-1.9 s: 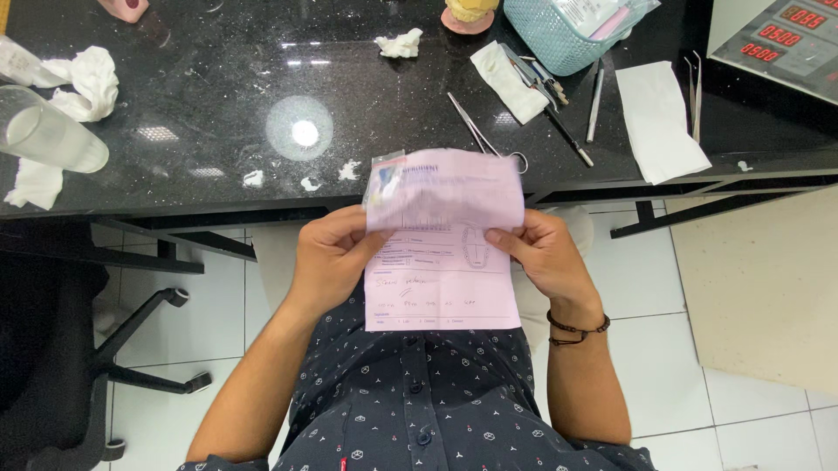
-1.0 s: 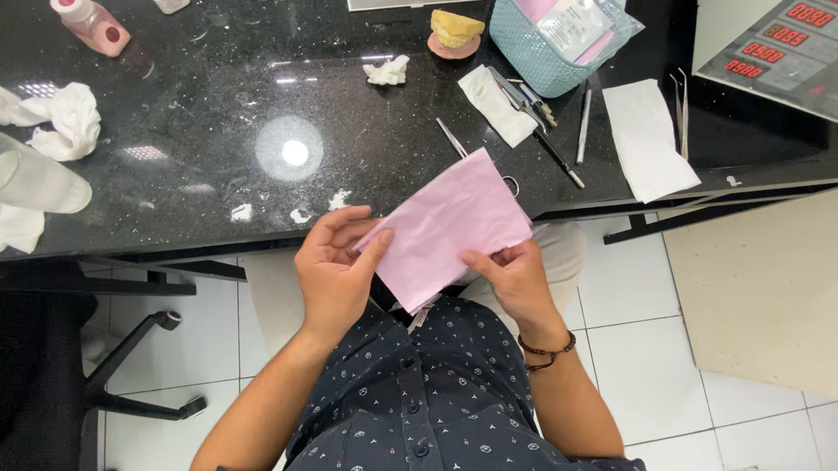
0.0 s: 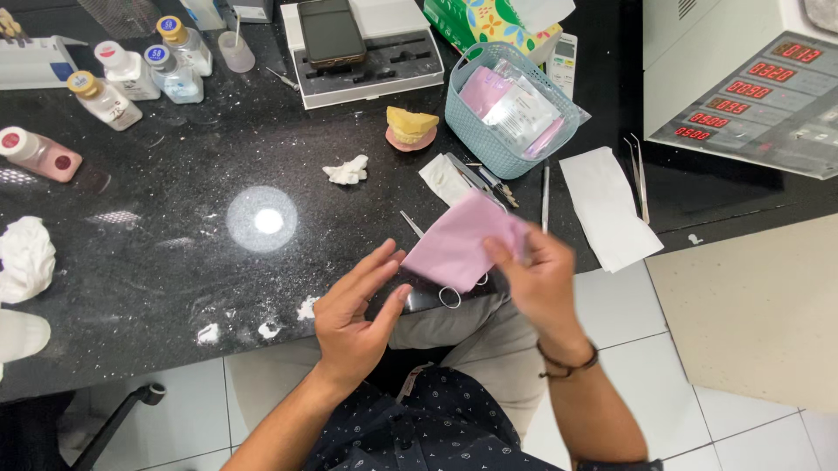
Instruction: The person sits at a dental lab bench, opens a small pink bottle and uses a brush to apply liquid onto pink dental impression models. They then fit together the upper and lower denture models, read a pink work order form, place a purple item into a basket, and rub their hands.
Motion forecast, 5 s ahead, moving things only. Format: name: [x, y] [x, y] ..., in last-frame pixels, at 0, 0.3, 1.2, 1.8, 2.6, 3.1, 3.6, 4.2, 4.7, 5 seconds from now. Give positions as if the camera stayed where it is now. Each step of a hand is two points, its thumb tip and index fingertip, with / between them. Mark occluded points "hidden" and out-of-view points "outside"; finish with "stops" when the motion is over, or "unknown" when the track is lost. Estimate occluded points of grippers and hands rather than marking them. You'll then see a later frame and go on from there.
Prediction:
pink work order form: [465, 242] [555, 77] [487, 122] stops
purple dental impression tray: hidden hidden hidden hidden hidden hidden hidden hidden [506, 54] [546, 3]
clear plastic bag with label and pink paper: [516, 113] [516, 113] [513, 104] [501, 120] [496, 90] [496, 110] stops
left hand: [401, 287]/[395, 263] [360, 276]/[346, 244] [314, 275]/[298, 247] [308, 275]/[296, 249] [311, 272]/[302, 249] [311, 272]/[305, 251] [302, 276]/[295, 255] [304, 278]/[298, 260] [297, 281]/[292, 262] [308, 278]/[302, 260]
right hand: [494, 236]/[496, 223] [567, 71]/[573, 49] [491, 74]/[495, 73] [479, 116]/[479, 100] [511, 99]/[517, 56] [507, 95]/[496, 91] [518, 121]/[502, 108] [511, 107]/[512, 106] [531, 84]/[532, 60] [573, 43]/[581, 23]

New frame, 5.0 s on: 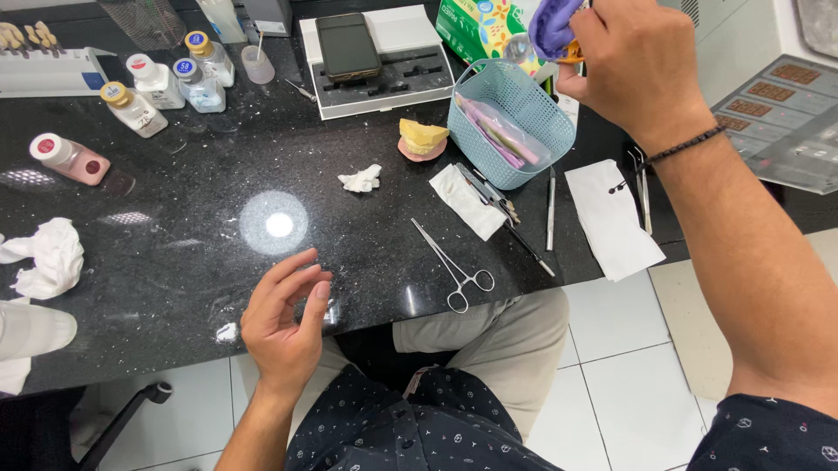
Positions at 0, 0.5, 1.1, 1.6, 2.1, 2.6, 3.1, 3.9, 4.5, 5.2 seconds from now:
purple dental impression tray: [555, 29] [395, 257] [377, 380] [382, 442] [390, 460] [389, 449] [390, 440] [395, 465] [405, 434] [530, 90]
left hand: [324, 285]/[319, 267] [361, 263]/[395, 237] [347, 323]/[396, 333] [346, 368]/[402, 382] [354, 382]/[411, 403] [355, 380]/[400, 398] [355, 376]/[403, 390] [351, 414]/[401, 367] [368, 394]/[400, 343] [334, 334]/[351, 291]
right hand: [581, 66]/[589, 49] [409, 282]/[426, 253] [389, 419]/[407, 376] outside/[433, 409] outside/[443, 426] [416, 466]/[439, 418] [420, 452]/[437, 411] outside/[445, 419] [408, 445]/[429, 392] [527, 109]/[566, 64]

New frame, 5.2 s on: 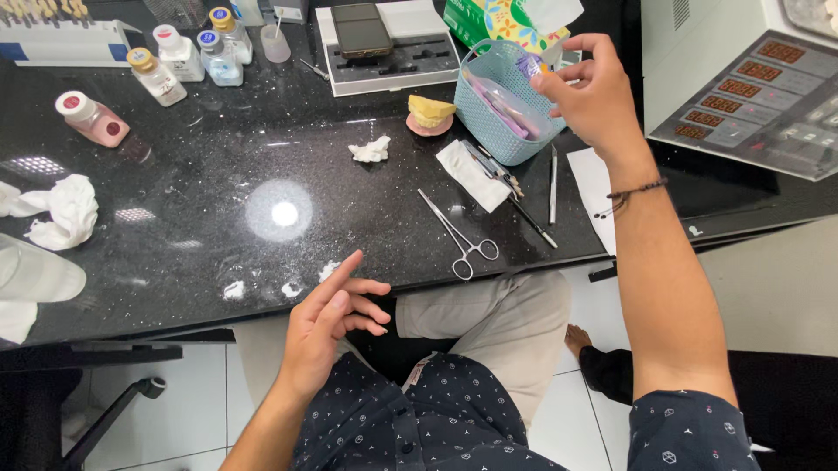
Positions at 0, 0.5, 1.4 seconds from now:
purple dental impression tray: [533, 68] [526, 77] [510, 100]
left hand: [341, 292]/[359, 255] [328, 285]/[345, 254] [406, 330]/[396, 275]
right hand: [530, 85]/[566, 45] [500, 95]/[533, 70] [414, 230]/[402, 184]

